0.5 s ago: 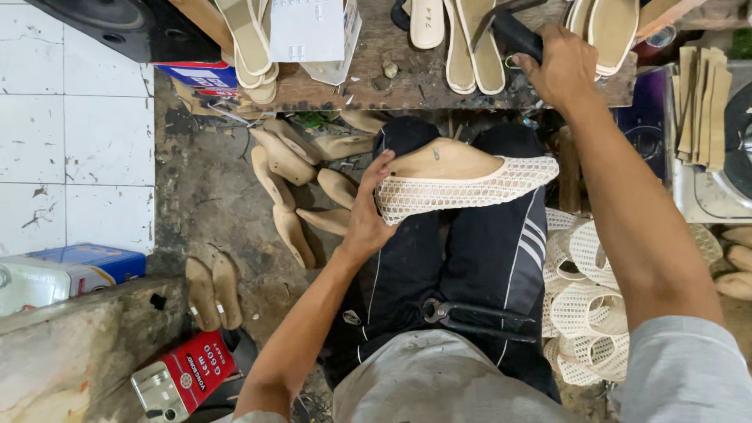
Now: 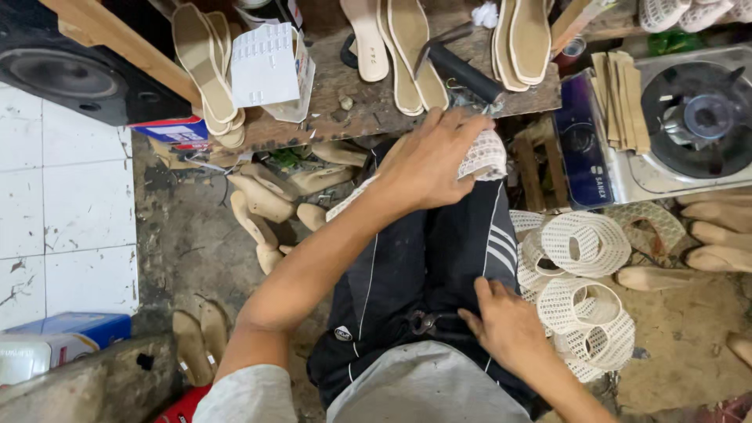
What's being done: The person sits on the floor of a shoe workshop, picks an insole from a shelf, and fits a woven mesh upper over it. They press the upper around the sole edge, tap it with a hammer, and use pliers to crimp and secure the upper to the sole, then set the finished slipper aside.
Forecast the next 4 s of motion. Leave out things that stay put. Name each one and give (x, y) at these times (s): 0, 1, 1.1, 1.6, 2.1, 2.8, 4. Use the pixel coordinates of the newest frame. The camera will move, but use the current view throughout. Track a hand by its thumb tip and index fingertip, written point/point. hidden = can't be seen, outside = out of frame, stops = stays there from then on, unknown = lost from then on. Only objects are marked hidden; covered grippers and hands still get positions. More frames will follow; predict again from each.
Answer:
black metal pliers: (452, 324) (448, 217) (444, 215) (446, 212) (459, 202) (471, 193) (433, 236)
left hand: (466, 178)/(477, 126) (416, 198)/(421, 170) (414, 199)/(420, 171) (417, 204)/(422, 169) (431, 188)/(434, 153) (443, 173)/(453, 134) (397, 224)/(411, 185)
right hand: (462, 307)/(480, 287) (442, 238)/(447, 228) (440, 235)/(448, 225) (443, 232)/(454, 226) (466, 228)/(468, 213) (480, 226)/(479, 205) (420, 249)/(425, 241)

